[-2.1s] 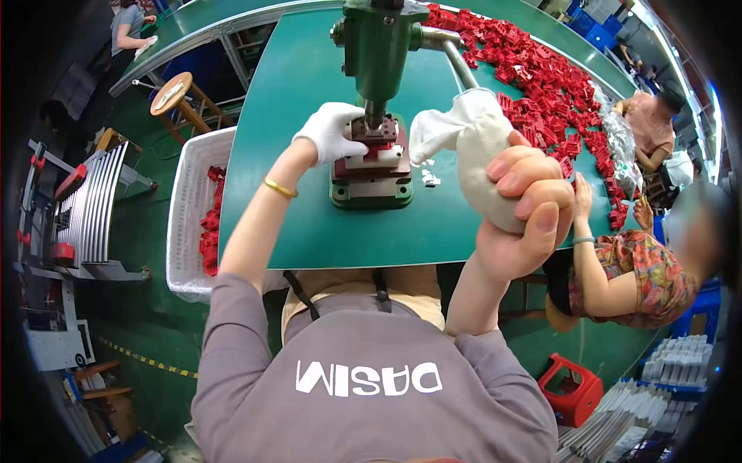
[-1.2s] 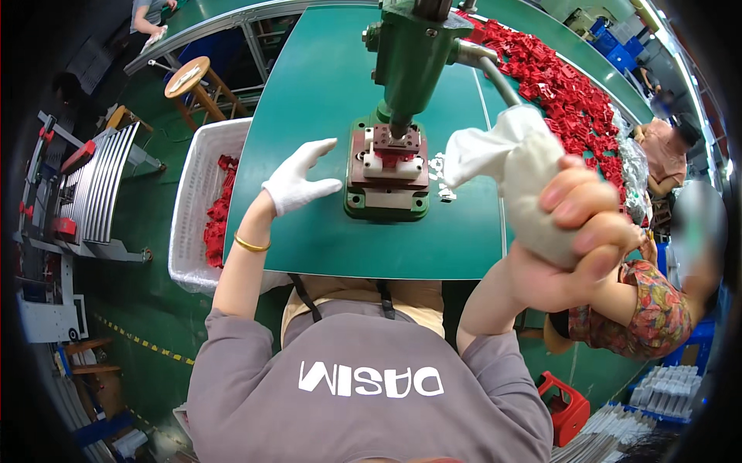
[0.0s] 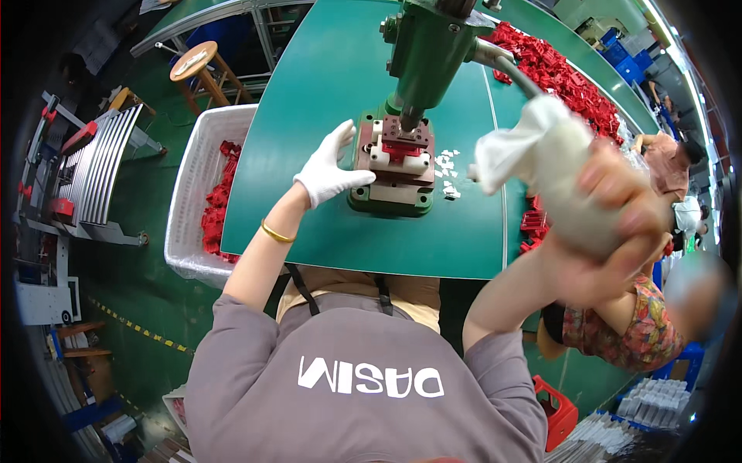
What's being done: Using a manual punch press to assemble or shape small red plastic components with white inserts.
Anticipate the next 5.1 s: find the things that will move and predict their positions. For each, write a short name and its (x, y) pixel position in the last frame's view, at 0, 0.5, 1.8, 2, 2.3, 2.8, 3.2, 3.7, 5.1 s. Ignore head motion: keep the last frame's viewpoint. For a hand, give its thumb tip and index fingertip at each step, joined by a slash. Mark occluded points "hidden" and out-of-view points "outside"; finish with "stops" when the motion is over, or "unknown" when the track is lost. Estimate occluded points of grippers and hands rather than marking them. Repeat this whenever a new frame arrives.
press lever with cloth-wrapped handle: (566, 174) (541, 12) hidden hidden hidden hidden hidden hidden hidden
red plastic housing: (401, 152) (401, 146) (381, 196) (380, 198) (381, 198) (382, 200) (377, 204) (348, 225) (309, 239)
left hand: (370, 179)/(347, 124) (409, 164)/(411, 132) (385, 216)/(374, 167) (386, 221)/(372, 167) (387, 225)/(372, 169) (385, 226)/(377, 177) (375, 231)/(378, 176) (351, 248)/(338, 199) (314, 259)/(298, 215)

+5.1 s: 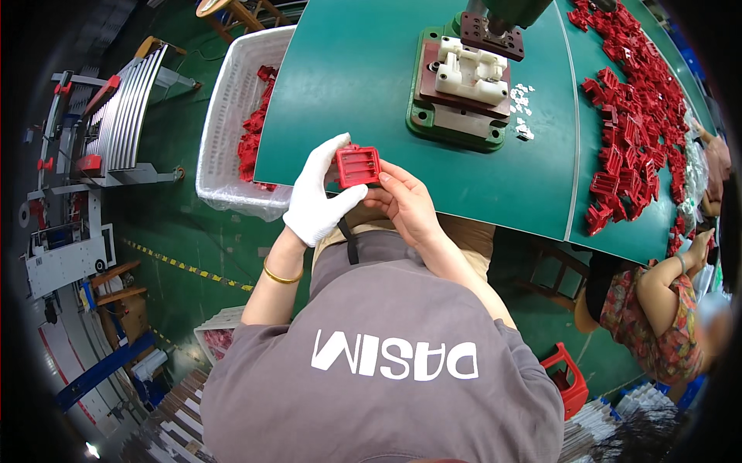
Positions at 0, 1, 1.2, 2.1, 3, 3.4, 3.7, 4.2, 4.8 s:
red plastic housing: (358, 166) (353, 169) (361, 167) (379, 171) (357, 169) (219, 162) (240, 171) hidden hidden
left hand: (363, 189)/(346, 138) (353, 194)/(353, 139) (356, 191)/(344, 134) (371, 197)/(346, 147) (352, 187)/(329, 150) (214, 166)/(230, 165) (229, 174)/(256, 166) (248, 171)/(264, 173) (287, 158)/(277, 159)
right hand: (384, 172)/(369, 158) (374, 187)/(375, 162) (380, 181)/(378, 158) (404, 157)/(369, 148) (387, 160)/(355, 156) (402, 154)/(250, 160) unknown

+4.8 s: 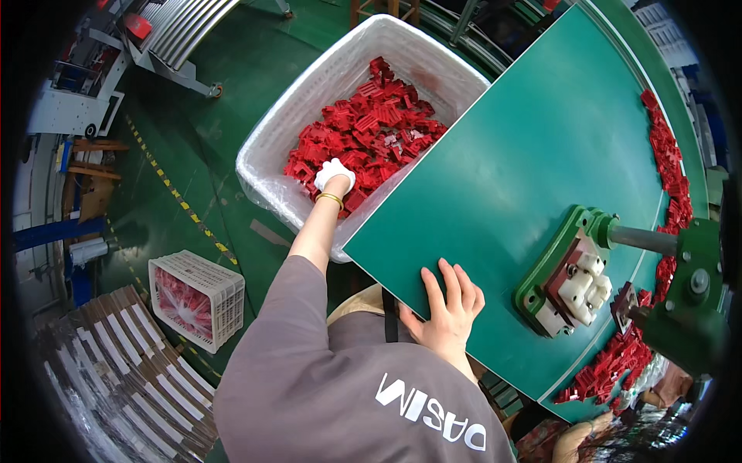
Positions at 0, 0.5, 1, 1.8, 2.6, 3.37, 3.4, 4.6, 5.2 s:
red plastic housing: hidden hidden hidden hidden hidden hidden hidden (591, 387) (599, 338)
left hand: (346, 173)/(334, 164) (357, 158)/(344, 151) (362, 135)/(359, 131) (353, 124)/(345, 122) (351, 129)/(352, 135) (336, 210)/(352, 197) (358, 222)/(373, 208) (542, 375)/(580, 340) (569, 316)/(587, 267)
right hand: (411, 302)/(426, 273) (410, 306)/(423, 280) (409, 306)/(422, 281) (406, 307)/(419, 285) (407, 307)/(424, 277) (462, 334)/(471, 331) (474, 341)/(481, 341) (584, 367)/(583, 360) (547, 334)/(547, 324)

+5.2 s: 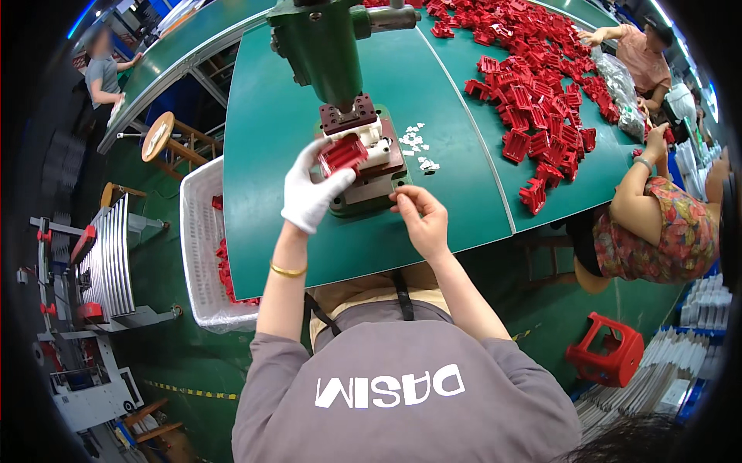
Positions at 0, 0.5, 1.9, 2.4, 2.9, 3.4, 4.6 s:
press lever with cloth-wrapped handle: outside outside (496, 36) (463, 135) (496, 54) outside hidden
red plastic housing: (343, 155) (355, 139) (354, 149) (354, 149) (354, 149) (351, 140) (253, 200)
left hand: (355, 174)/(333, 142) (357, 153)/(352, 130) (352, 245)/(336, 212) (365, 256)/(353, 225) (351, 233)/(334, 200) (357, 158)/(342, 125) (262, 216)/(243, 189)
right hand: (400, 197)/(396, 193) (390, 214)/(391, 208) (585, 23)/outside (477, 231)/(495, 222) unknown

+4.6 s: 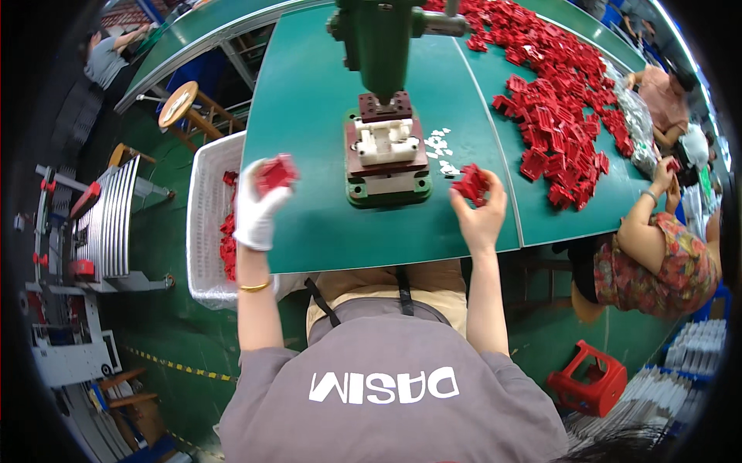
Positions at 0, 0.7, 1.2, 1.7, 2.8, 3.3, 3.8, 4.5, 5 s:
press lever with cloth-wrapped handle: hidden hidden hidden outside (509, 149) (485, 173) outside outside outside
red plastic housing: (471, 185) (394, 193) (385, 127) (386, 131) (385, 141) (385, 141) (385, 141) (354, 126) (319, 159)
left hand: (280, 193)/(264, 164) (387, 216)/(382, 166) (382, 138)/(372, 113) (380, 144)/(374, 118) (343, 189)/(328, 162) (355, 192)/(340, 166) (372, 164)/(354, 125) (366, 144)/(349, 111) (332, 172)/(308, 135)
right hand: (454, 193)/(481, 172) (384, 219)/(404, 164) (554, 338)/(495, 227) unknown

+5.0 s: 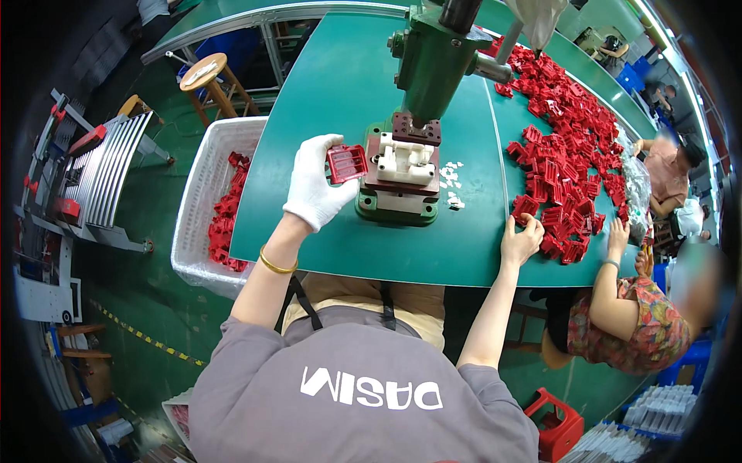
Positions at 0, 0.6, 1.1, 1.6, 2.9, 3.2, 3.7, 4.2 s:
press lever with cloth-wrapped handle: (537, 16) (537, 16) (537, 16) (537, 16) hidden (522, 202) (529, 195) (539, 28)
red plastic housing: (347, 163) (223, 176) hidden hidden hidden hidden hidden hidden
red plastic housing: (524, 210) (496, 206) (425, 208) (406, 149) (408, 162) (408, 162) (408, 162) (408, 154)
left hand: (350, 179)/(336, 137) (231, 168)/(201, 162) (412, 228)/(425, 182) (404, 164)/(392, 131) (364, 203)/(350, 164) (375, 206)/(364, 169) (372, 196)/(357, 157) (408, 171)/(402, 138)
right hand: (511, 218)/(525, 216) (488, 219)/(504, 217) (428, 227)/(445, 201) (453, 201)/(474, 174) unknown

